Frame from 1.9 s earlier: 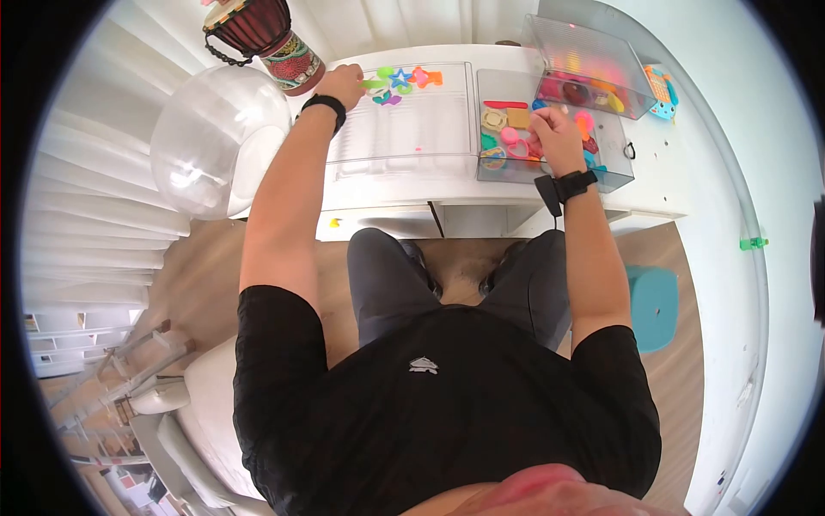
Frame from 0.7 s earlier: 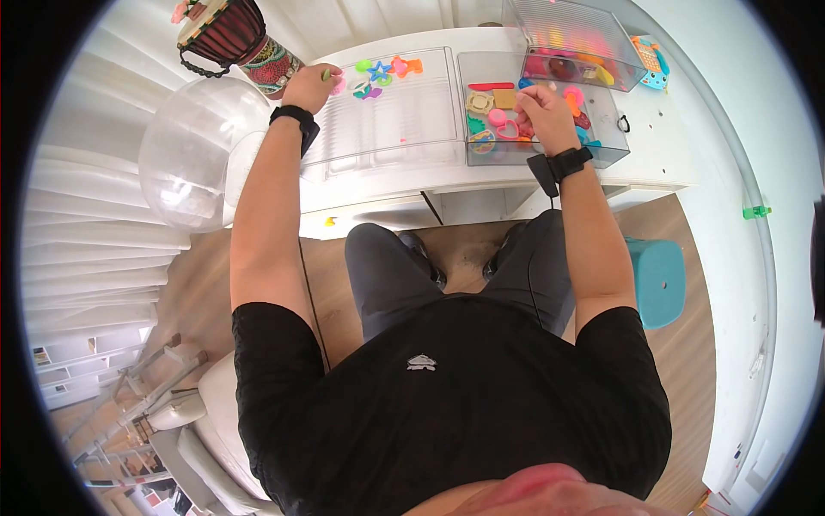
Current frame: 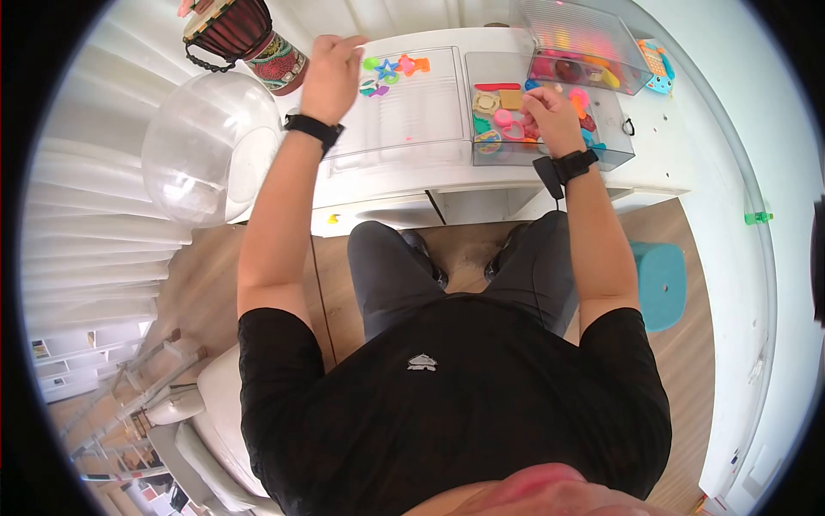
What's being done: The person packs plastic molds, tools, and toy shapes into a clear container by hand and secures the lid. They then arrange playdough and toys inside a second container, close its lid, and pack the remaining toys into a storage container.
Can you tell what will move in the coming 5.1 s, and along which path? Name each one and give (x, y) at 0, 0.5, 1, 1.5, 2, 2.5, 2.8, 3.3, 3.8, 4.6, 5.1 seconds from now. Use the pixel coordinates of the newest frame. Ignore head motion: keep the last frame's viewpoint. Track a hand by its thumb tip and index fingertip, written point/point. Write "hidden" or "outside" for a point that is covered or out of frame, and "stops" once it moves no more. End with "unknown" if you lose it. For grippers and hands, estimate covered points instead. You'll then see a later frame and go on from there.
light green plastic spatula: (379, 85) (453, 114) (503, 102) (502, 131) (504, 142) stops
light pink shell mold: (342, 87) (342, 87) (342, 87) (342, 87) (342, 87) (342, 87) (342, 86) (343, 86) (330, 73) (506, 122) (521, 106)
left hand: (360, 50)/(363, 39) (482, 123)/(484, 112) (426, 103)/(424, 102) (412, 103)/(417, 103) (412, 105)/(416, 105) (379, 85)/(386, 85) (347, 81)/(335, 72) (345, 91)/(331, 84) (338, 74)/(324, 77) (501, 126)/(499, 114) (455, 110)/(455, 104)
right hand: (525, 96)/(522, 100) (500, 123)/(493, 113) (530, 101)/(529, 94) (531, 122)/(526, 122) (535, 118)/(541, 117) (516, 99)/(512, 104) stops

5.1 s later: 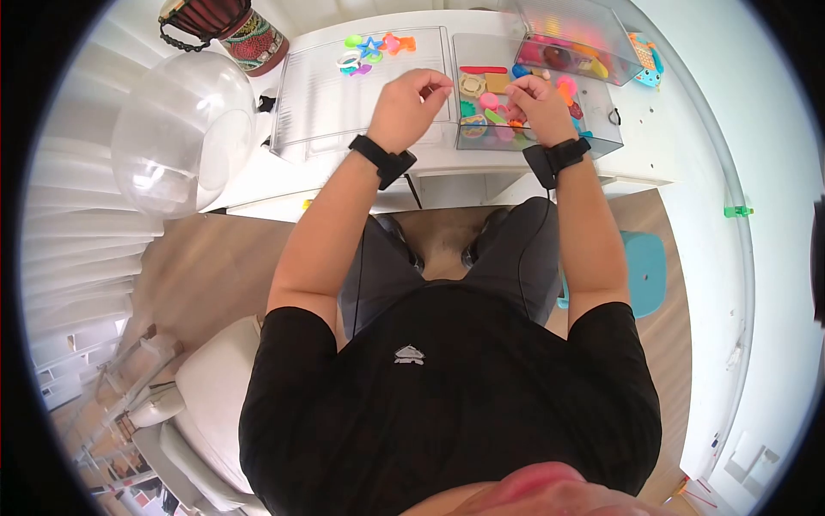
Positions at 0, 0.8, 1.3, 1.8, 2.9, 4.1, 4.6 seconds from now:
light pink shell mold: (512, 90) hidden hidden hidden (548, 109) hidden hidden
white ring cutter: (348, 59) (348, 59) (353, 56) (395, 66) (578, 83) hidden hidden
left hand: (445, 91)/(445, 84) (353, 63)/(333, 52) (368, 66)/(341, 51) (410, 79)/(387, 55) (419, 73)/(424, 78) (412, 76)/(417, 77) (377, 47)/(378, 47)
right hand: (508, 87)/(506, 91) (509, 86)/(507, 92) (510, 87)/(508, 93) (508, 86)/(504, 92) (582, 74)/(579, 76) (518, 73)/(514, 77) (495, 71)/(488, 73)

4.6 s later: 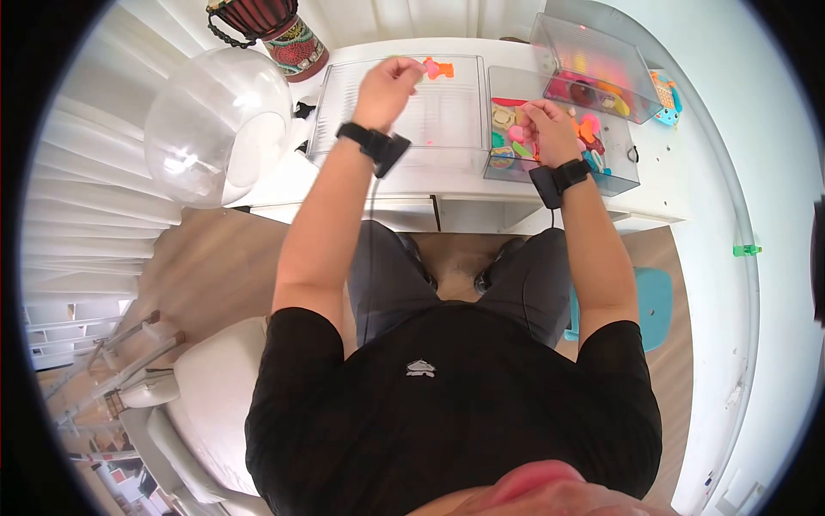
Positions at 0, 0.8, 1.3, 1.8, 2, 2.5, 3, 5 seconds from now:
teal and purple wheel tool: (399, 89) (397, 89) (483, 100) (514, 112) (528, 102) (552, 137) (572, 156) (565, 158)
left hand: (422, 71)/(422, 71) (398, 93)/(380, 85) (479, 102)/(464, 94) (499, 115)/(489, 108) (483, 113)/(476, 111) (475, 114)/(473, 114) (475, 115)/(472, 115) unknown
right hand: (527, 105)/(521, 107) (521, 111)/(518, 114) (523, 108)/(517, 111) (525, 108)/(518, 107) (539, 102)/(531, 100) (557, 127)/(558, 130) (575, 142)/(572, 144) (571, 135)/(575, 140)

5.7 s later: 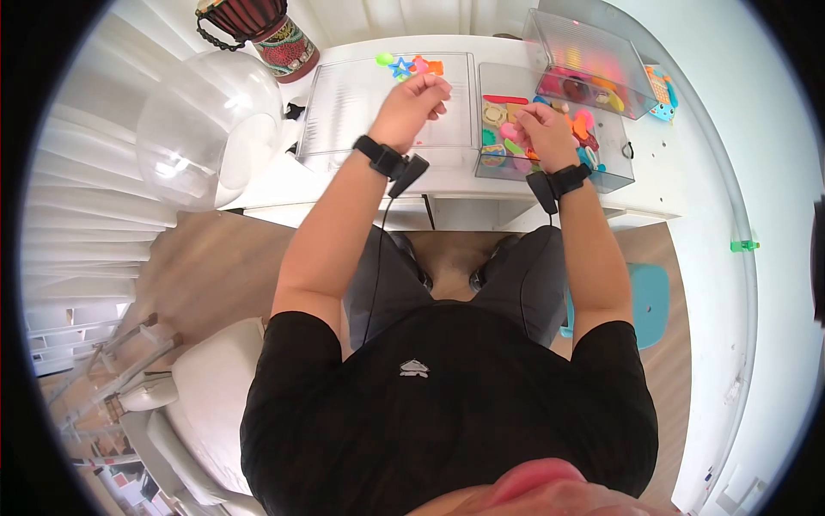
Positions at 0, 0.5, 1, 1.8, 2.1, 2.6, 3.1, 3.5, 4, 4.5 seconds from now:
blue star cutter: (401, 68) (401, 68) (404, 69) (508, 114) (486, 127) stops
lime green plastic spoon tool: (391, 64) (391, 64) (391, 64) (391, 64) (391, 64) (391, 64) (392, 67) (394, 71) (500, 111) (509, 104)
left hand: (445, 87)/(448, 89) (397, 75)/(398, 56) (400, 77)/(405, 58) (506, 118)/(500, 104) (508, 113)/(497, 100) (388, 50)/(377, 43) (381, 70)/(388, 56) (379, 74)/(384, 68) (475, 117)/(479, 110) (482, 116)/(478, 106)
right hand: (516, 112)/(513, 116) (517, 117)/(517, 120) (515, 119)/(516, 119) (539, 100)/(534, 107) (535, 101)/(531, 110) (526, 105)/(523, 112) (524, 107)/(524, 116) (523, 107)/(522, 115) (525, 105)/(519, 115) (526, 110)/(520, 108)

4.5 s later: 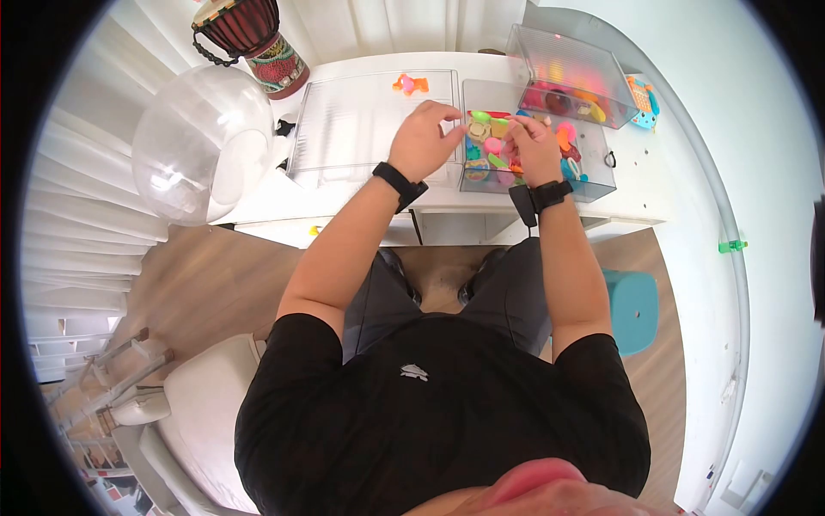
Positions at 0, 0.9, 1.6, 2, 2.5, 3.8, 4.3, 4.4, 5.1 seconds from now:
lime green plastic spoon tool: (491, 120) (550, 135) stops
small pink plastic mold: (406, 84) (406, 84) (406, 84) (406, 84) (407, 84) (500, 143) (500, 143) (500, 143) hidden
left hand: (465, 132)/(461, 122) (436, 118)/(439, 119) (436, 118)/(439, 119) (431, 96)/(433, 96) (410, 89)/(409, 76) (480, 143)/(481, 140) (485, 134)/(484, 126) (478, 120)/(476, 110) (399, 95)/(410, 76)
right hand: (508, 125)/(502, 123) (563, 130)/(560, 127) (515, 126)/(512, 128) (498, 135)/(496, 135) (497, 135)/(499, 135) (510, 120)/(511, 126) stops

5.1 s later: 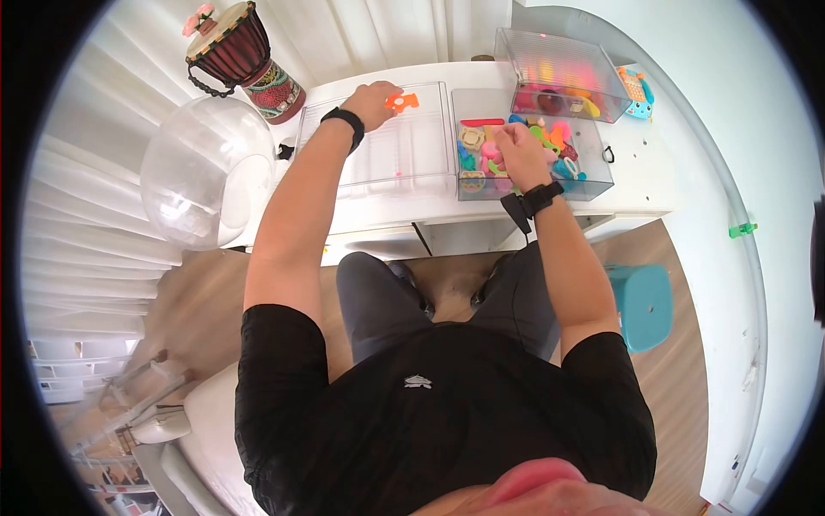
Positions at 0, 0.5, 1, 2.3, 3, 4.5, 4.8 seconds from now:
orange animal-shaped cutter: (402, 102) (408, 103) (483, 139) (536, 165) stops
open clear gray container: (531, 146) (531, 146) (531, 146) (531, 146) (531, 146) (535, 156) (540, 174)
left hand: (390, 112)/(399, 92) (401, 112)/(400, 97) (469, 146)/(473, 129) (404, 225)/(405, 216) (384, 205)/(380, 195) (400, 196)/(390, 161) (394, 189)/(389, 162)
right hand: (493, 128)/(497, 135) (493, 127)/(496, 135) (492, 137)/(491, 139) (559, 138)/(563, 143) (549, 221)/(545, 224) (547, 203)/(536, 209) (555, 227)/(543, 232)

